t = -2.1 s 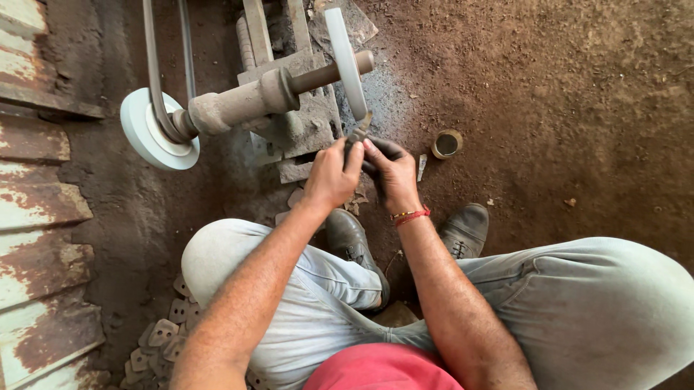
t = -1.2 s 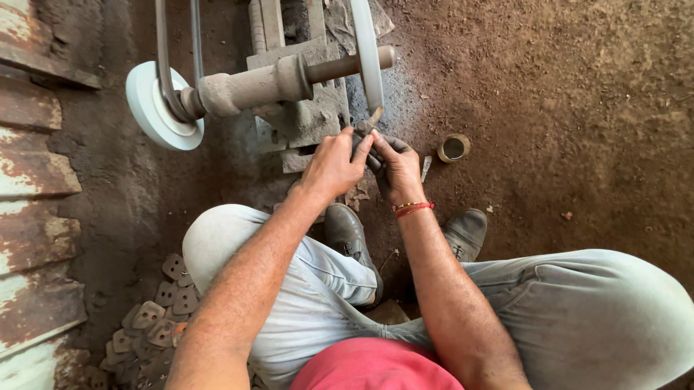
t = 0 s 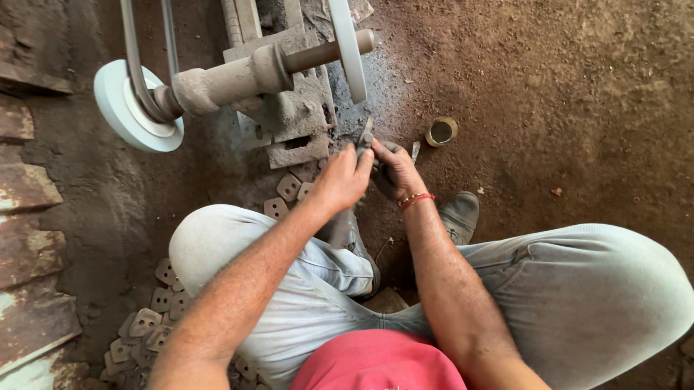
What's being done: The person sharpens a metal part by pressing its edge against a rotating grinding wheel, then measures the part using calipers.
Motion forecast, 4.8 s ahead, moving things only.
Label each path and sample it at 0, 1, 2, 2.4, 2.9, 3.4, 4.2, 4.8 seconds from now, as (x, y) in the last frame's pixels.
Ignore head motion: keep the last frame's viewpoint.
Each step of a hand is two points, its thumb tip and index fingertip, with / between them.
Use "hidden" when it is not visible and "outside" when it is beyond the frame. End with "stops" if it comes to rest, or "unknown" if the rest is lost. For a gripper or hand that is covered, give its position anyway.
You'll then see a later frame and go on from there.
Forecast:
dark steel tool holder with cutting bit: (363, 144) (383, 164) (347, 124) stops
left hand: (370, 152)/(359, 163) (391, 168)/(390, 168) (353, 129)/(341, 128) (353, 130)/(343, 133) (353, 131)/(338, 124) stops
right hand: (376, 140)/(369, 145) (393, 151)/(389, 153) (365, 122)/(362, 122) stops

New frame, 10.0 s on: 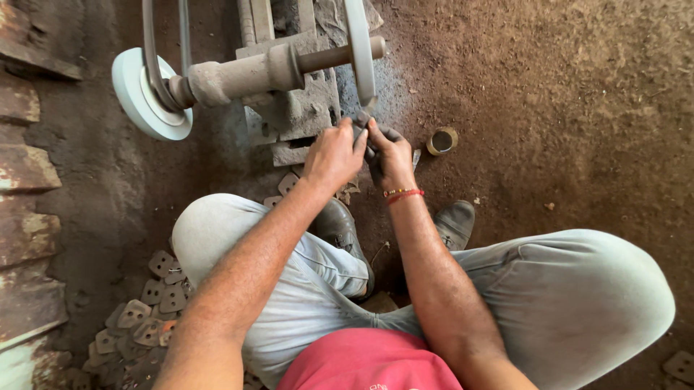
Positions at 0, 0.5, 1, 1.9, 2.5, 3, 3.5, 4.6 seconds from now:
dark steel tool holder with cutting bit: (360, 124) (377, 137) (387, 146) (384, 146) (382, 156) (385, 175) (377, 179) (380, 155)
left hand: (367, 132)/(349, 132) (388, 160)/(369, 115) (396, 168)/(375, 134) (379, 137)/(393, 134) (375, 141)/(399, 149) (383, 161)/(401, 182) (379, 162)/(387, 194) (394, 143)/(394, 152)
right hand: (374, 123)/(368, 125) (390, 138)/(380, 127) (399, 143)/(378, 125) (407, 132)/(403, 130) (416, 145)/(396, 128) (414, 182)/(403, 159) (405, 183)/(394, 162) (397, 139)/(377, 137)

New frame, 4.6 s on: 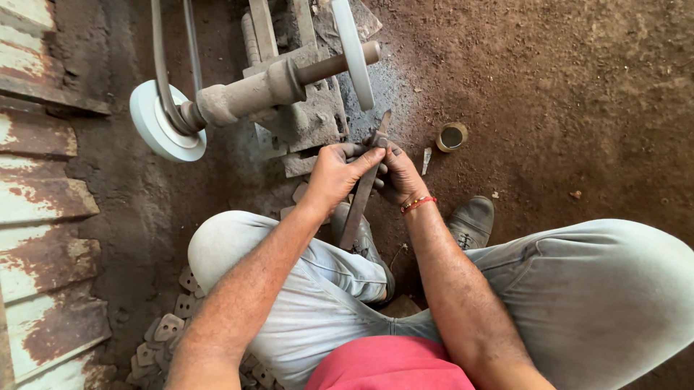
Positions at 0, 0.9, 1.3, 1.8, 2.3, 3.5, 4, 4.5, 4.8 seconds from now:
dark steel tool holder with cutting bit: (371, 163) (370, 163) (371, 164) (359, 138) (348, 130) stops
left hand: (380, 151)/(382, 159) (375, 148)/(382, 162) (375, 147)/(381, 161) (362, 138)/(363, 154) (353, 134)/(338, 136) (353, 136)/(342, 139) (354, 136)/(342, 135) stops
right hand: (387, 145)/(369, 145) (390, 142)/(377, 155) (388, 140)/(378, 158) (374, 136)/(362, 136) (363, 125)/(359, 129) stops

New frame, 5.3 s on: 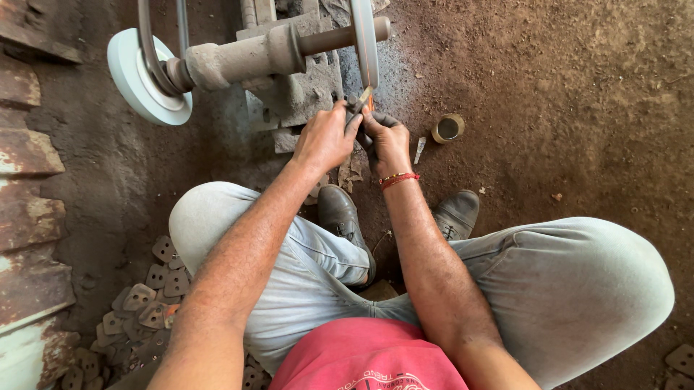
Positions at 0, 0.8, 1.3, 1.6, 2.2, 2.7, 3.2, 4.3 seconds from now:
dark steel tool holder with cutting bit: (354, 112) (355, 109) (355, 110) (355, 110) (355, 112) (357, 111) (356, 112) (375, 120)
left hand: (359, 118)/(345, 112) (362, 114)/(350, 116) (361, 117)/(348, 118) (362, 116)/(349, 118) (361, 117)/(350, 118) (364, 117)/(350, 117) (362, 118)/(350, 119) (384, 139)/(364, 94)
right hand: (368, 110)/(366, 114) (368, 105)/(368, 112) (369, 106)/(367, 111) (369, 107)/(368, 112) (368, 109)/(368, 114) (371, 107)/(368, 113) (369, 109)/(369, 113) (384, 116)/(378, 105)

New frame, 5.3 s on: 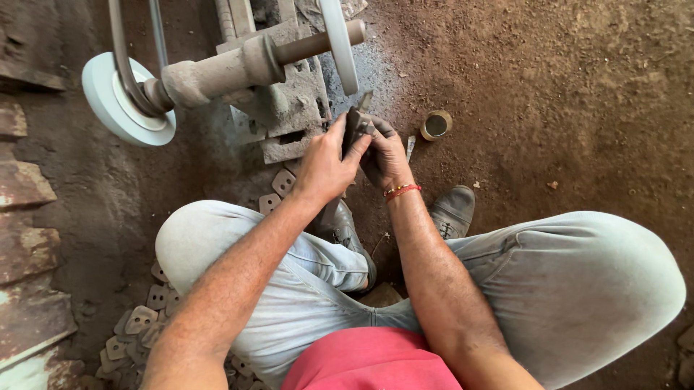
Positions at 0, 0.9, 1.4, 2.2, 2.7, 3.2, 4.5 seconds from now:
dark steel tool holder with cutting bit: (357, 130) (339, 114) (340, 113) (341, 113) (340, 114) (344, 116) (373, 144)
left hand: (370, 137)/(351, 112) (346, 118)/(337, 123) (348, 120)/(336, 124) (349, 121)/(337, 125) (348, 122)/(336, 125) (351, 121)/(336, 122) (396, 163)/(361, 128)
right hand: (370, 125)/(364, 115) (356, 111)/(354, 115) (357, 112)/(353, 115) (358, 114)/(354, 114) (357, 115)/(353, 116) (361, 115)/(353, 111) (377, 135)/(363, 124)

